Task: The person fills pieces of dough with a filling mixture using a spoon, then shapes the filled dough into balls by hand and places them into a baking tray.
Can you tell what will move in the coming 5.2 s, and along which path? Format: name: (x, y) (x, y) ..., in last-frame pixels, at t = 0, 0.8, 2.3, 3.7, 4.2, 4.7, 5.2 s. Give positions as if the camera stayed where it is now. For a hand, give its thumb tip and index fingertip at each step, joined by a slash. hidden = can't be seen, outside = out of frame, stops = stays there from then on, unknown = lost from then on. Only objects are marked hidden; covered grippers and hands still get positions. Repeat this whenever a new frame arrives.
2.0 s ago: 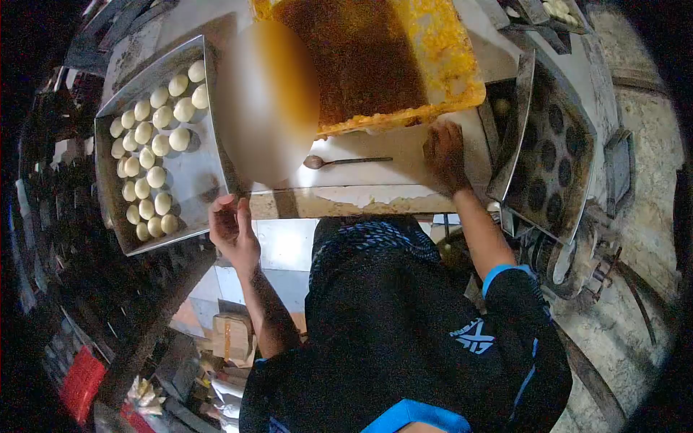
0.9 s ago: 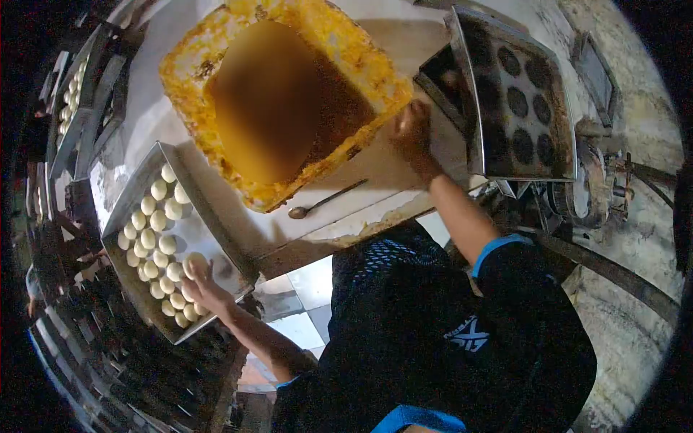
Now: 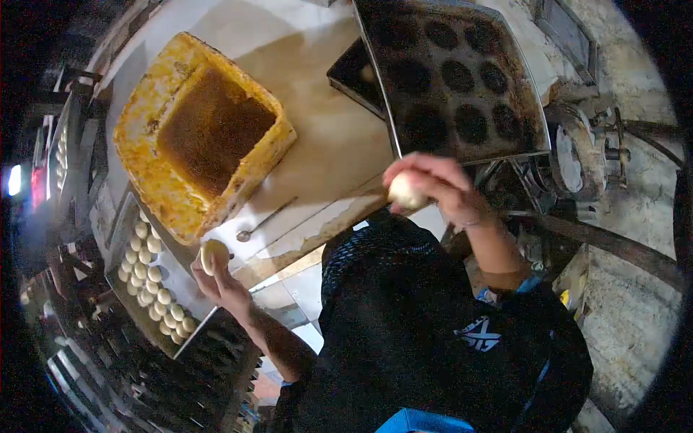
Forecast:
metal spoon: (265, 220) (265, 220) (220, 230) (261, 208) (271, 218) stops
dough ball: (407, 191) (421, 124) stops
dough ball: (214, 257) (338, 298) (206, 311) (212, 280) (228, 357) (281, 423) (321, 380)
left hand: (211, 259)/(206, 254) (371, 313)/(296, 296) (199, 322)/(195, 300) (199, 297)/(203, 275) (240, 365)/(217, 352) (288, 431)/(275, 431) (313, 422)/(328, 389)
right hand: (412, 176)/(394, 180) (341, 302)/(324, 276) (223, 229)/(211, 230) (277, 209)/(266, 204) (236, 373)/(225, 365) outside/(275, 426) (334, 393)/(325, 383)

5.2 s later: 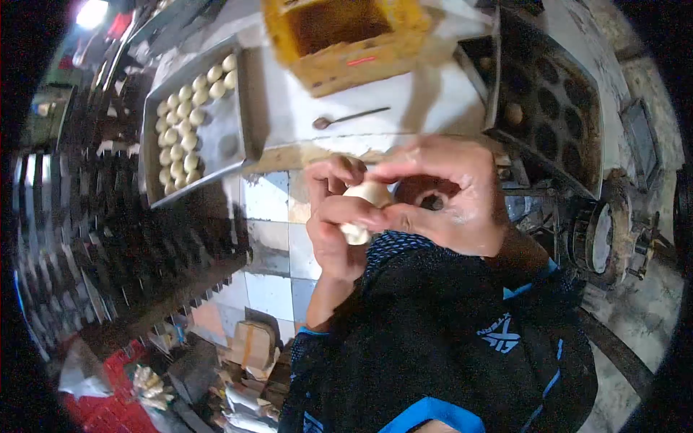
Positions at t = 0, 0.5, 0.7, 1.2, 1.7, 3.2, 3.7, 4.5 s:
metal spoon: (350, 117) (350, 117) (350, 117) (350, 117) (350, 117) (350, 117) (335, 117) (344, 63)
dough ball: (364, 208) (539, 86) (522, 101) (522, 71) hidden (517, 71) stops
dough ball: (189, 141) (189, 141) (189, 141) (189, 141) (189, 142) (275, 229) (255, 174) (263, 117)
left hand: (322, 250)/(374, 215) (571, 98)/(547, 83) (526, 100)/(526, 106) (505, 96)/(498, 76) (190, 136)/(183, 140) (258, 237)/(275, 223) (222, 178)/(243, 158) (230, 106)/(248, 99)
right hand: (383, 217)/(388, 187) (547, 108)/(541, 95) (562, 96)/(559, 78) (518, 91)/(515, 70) (448, 56)/(444, 44) (253, 210)/(253, 204) (342, 113)/(336, 106) (343, 46)/(345, 52)

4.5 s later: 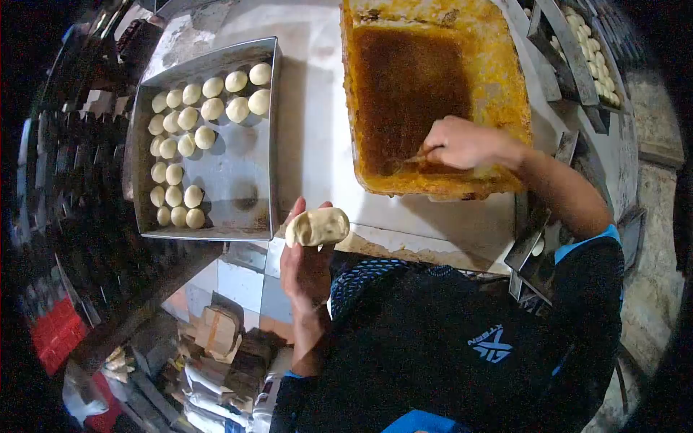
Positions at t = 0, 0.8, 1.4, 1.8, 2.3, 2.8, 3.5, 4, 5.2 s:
metal spoon: (418, 159) (401, 221) (404, 203) stops
dough ball: (317, 227) (371, 236) (298, 281) (265, 391) (324, 410) (523, 308) (582, 293) (564, 280) (571, 228)
left hand: (292, 242)/(302, 202) (340, 235)/(372, 208) (312, 301)/(289, 262) (264, 413)/(251, 383) outside/(315, 405) (530, 312)/(546, 303) (600, 322)/(601, 306) (598, 312)/(604, 283) (309, 196)/(303, 187)
right hand: (434, 157)/(430, 160) (442, 241)/(417, 228) (317, 307)/(316, 286) (273, 408)/(269, 400) (334, 430)/outside (538, 332)/(559, 316) (601, 312)/(610, 302) (578, 304)/(590, 289) (595, 270)/(606, 246)

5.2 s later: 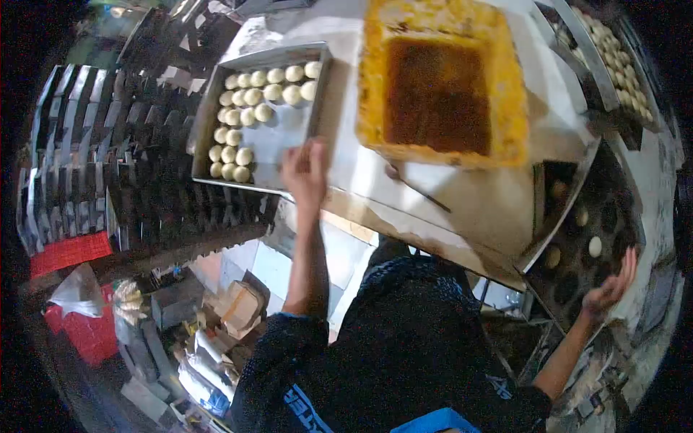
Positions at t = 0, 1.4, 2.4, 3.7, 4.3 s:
metal spoon: (417, 191) (417, 191) (431, 109) (406, 186) (415, 195)
dough ball: (263, 113) (373, 235) (327, 209) (366, 181) (329, 208)
left hand: (321, 148)/(318, 142) (364, 319)/(372, 293) (282, 198)/(314, 192) (330, 171)/(350, 167) (287, 229)/(300, 206)
right hand: (609, 278)/(624, 253) (361, 297)/(361, 287) (445, 138)/(435, 121) (424, 206)/(407, 178) (337, 220)/(335, 216)

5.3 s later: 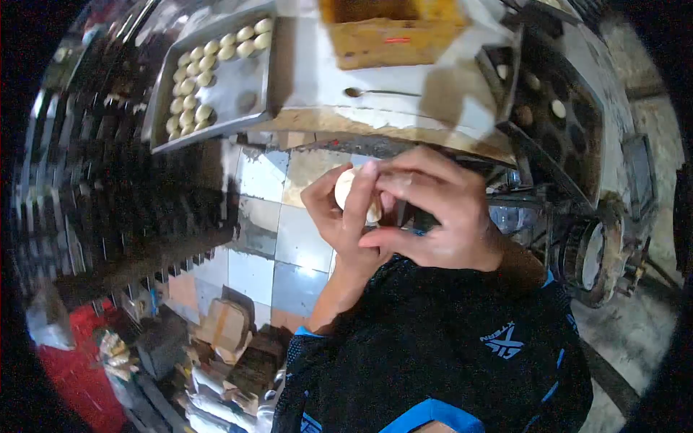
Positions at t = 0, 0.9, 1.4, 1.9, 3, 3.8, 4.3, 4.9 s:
metal spoon: (381, 93) (381, 93) (381, 93) (381, 93) (381, 93) (381, 93) (384, 7) (384, 42)
dough ball: (355, 192) (594, 142) (597, 145) (581, 134) stops
dough ball: (202, 113) (202, 113) (202, 113) (202, 113) (411, 129) (350, 175) (300, 152) (315, 140)
left hand: (393, 198)/(354, 165) (619, 153)/(605, 142) (592, 175)/(588, 156) (405, 105)/(398, 97) (473, 98)/(449, 73) (295, 172)/(325, 161) (264, 99)/(286, 93) (296, 54)/(301, 56)
right hand: (381, 210)/(382, 177) (609, 166)/(606, 154) (609, 140)/(601, 137) (601, 123)/(608, 115) (494, 114)/(484, 77) (327, 120)/(316, 131) (396, 10)/(384, 4) (398, 32)/(395, 36)

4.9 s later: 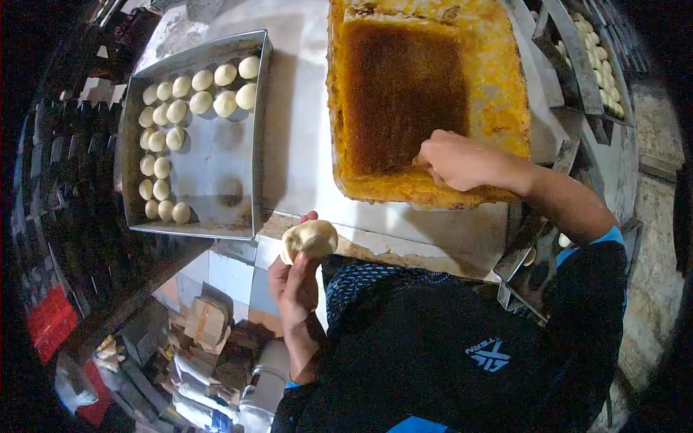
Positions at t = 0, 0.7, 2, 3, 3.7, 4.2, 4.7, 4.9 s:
metal spoon: (414, 163) (425, 175) (397, 208) stops
dough ball: (310, 240) (320, 227) (287, 308) (412, 380) (538, 362) (523, 318) (543, 276) (543, 276)
left hand: (300, 255)/(304, 222) (309, 263)/(310, 214) (291, 358)/(266, 332) (436, 398)/(432, 409) (558, 392)/(579, 354) (532, 327)/(535, 315) (484, 317)/(483, 302) (340, 297)/(331, 294)
right hand: (438, 168)/(431, 166) (458, 184)/(454, 175) (287, 371)/(289, 354) (428, 425)/(443, 424) (553, 387)/(563, 377) (543, 344)/(549, 336) (544, 301)/(557, 281) (577, 323)/(585, 304)

